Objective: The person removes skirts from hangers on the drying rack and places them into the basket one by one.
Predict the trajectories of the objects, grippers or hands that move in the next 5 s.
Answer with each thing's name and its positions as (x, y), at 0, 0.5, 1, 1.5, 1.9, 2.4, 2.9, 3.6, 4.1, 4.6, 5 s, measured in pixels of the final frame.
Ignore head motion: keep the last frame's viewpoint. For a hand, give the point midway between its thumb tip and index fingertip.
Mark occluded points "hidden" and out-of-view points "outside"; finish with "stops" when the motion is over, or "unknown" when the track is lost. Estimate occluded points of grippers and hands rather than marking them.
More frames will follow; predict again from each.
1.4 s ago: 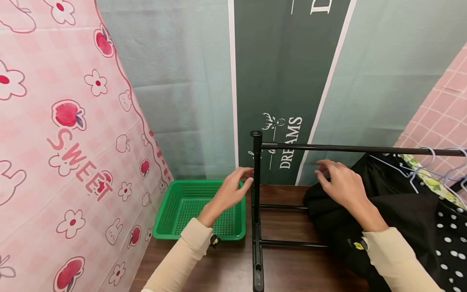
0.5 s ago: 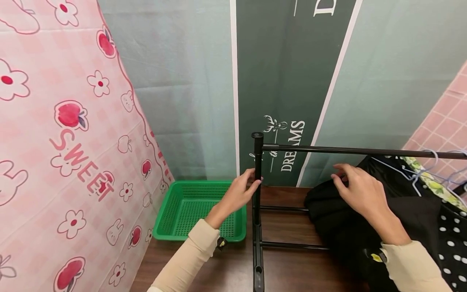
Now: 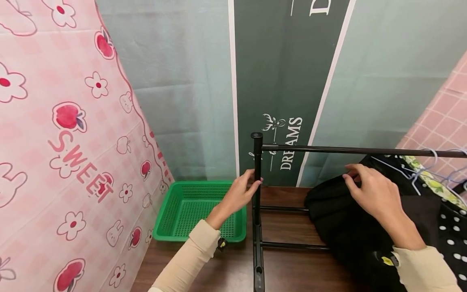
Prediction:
right hand: (354, 172) (373, 173) (388, 175) (401, 177) (417, 183) (423, 185) (425, 185) (425, 184) stops

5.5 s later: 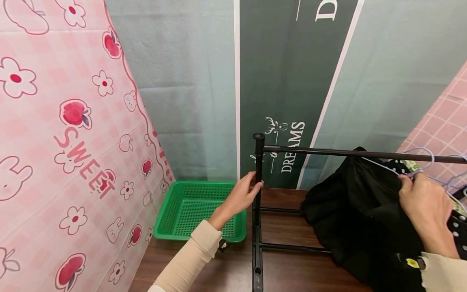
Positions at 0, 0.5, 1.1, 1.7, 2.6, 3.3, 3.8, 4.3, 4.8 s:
black pleated skirt: (371, 220) (370, 222) (367, 221) (363, 219) (359, 216) (349, 215) (341, 215) (334, 217) (327, 216)
light blue wire hanger: (409, 175) (407, 178) (405, 178) (400, 177) (395, 176) (387, 176) (381, 177) (372, 180) (361, 176)
right hand: (420, 182) (420, 187) (418, 187) (411, 184) (405, 180) (397, 180) (390, 179) (379, 179) (367, 175)

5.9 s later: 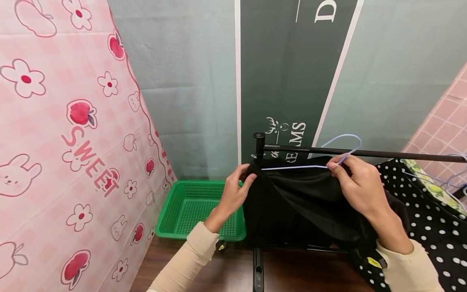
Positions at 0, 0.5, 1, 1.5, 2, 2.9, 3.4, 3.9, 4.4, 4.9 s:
black pleated skirt: (310, 206) (303, 204) (296, 202) (288, 199) (277, 198) (262, 197) (252, 196) (243, 197) (235, 197) (229, 198)
light blue wire hanger: (333, 166) (322, 165) (315, 164) (307, 161) (297, 158) (281, 156) (271, 155) (262, 155) (252, 156) (247, 157)
left hand: (260, 173) (253, 170) (247, 166) (240, 162) (229, 159) (215, 157) (206, 156) (198, 154) (188, 154) (182, 153)
right hand: (338, 167) (327, 165) (319, 165) (311, 161) (302, 159) (286, 156) (276, 156) (266, 157) (256, 158) (250, 159)

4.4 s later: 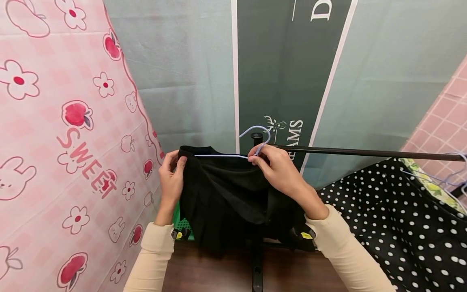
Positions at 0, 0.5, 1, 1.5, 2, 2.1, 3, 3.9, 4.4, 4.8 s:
black pleated skirt: (233, 198) (228, 199) (221, 199) (213, 199) (204, 198) (203, 198) (197, 186) (195, 181) (194, 186) (196, 188)
light blue wire hanger: (251, 157) (246, 157) (235, 155) (226, 153) (216, 151) (215, 150) (209, 142) (209, 147) (209, 151) (213, 150)
left hand: (187, 155) (180, 154) (170, 153) (163, 152) (153, 147) (151, 146) (143, 133) (144, 138) (140, 144) (142, 149)
right hand: (254, 159) (248, 159) (238, 157) (229, 154) (222, 152) (221, 151) (213, 144) (213, 148) stops

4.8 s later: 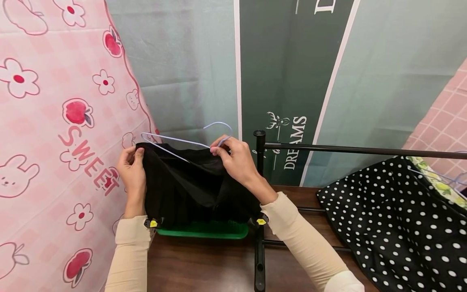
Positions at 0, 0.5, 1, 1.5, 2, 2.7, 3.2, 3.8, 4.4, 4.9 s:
black pleated skirt: (197, 187) (199, 189) (201, 191) (202, 194) (201, 198) (207, 205) (209, 210) (210, 215) (202, 213) (199, 213)
light blue wire hanger: (213, 148) (210, 147) (211, 144) (211, 140) (216, 144) (229, 150) (235, 159) (241, 165) (245, 171) (252, 172)
left hand: (143, 146) (150, 147) (157, 150) (162, 153) (170, 157) (194, 168) (209, 177) (225, 194) (232, 211) (234, 210)
right hand: (216, 148) (212, 148) (214, 143) (215, 139) (221, 141) (235, 149) (241, 157) (248, 164) (253, 170) (260, 170)

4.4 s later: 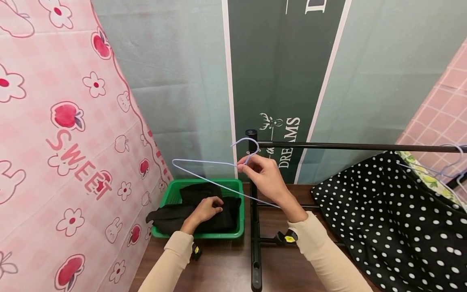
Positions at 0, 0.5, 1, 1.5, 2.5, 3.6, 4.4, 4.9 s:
light blue wire hanger: (236, 168) (243, 169) (252, 167) (261, 168) (278, 170) (299, 172) (313, 175) (322, 177)
left hand: (227, 209) (228, 207) (234, 201) (244, 193) (256, 185) (261, 183) stops
right hand: (244, 167) (251, 166) (258, 165) (267, 166) (285, 169) (307, 171) (319, 172) (329, 173)

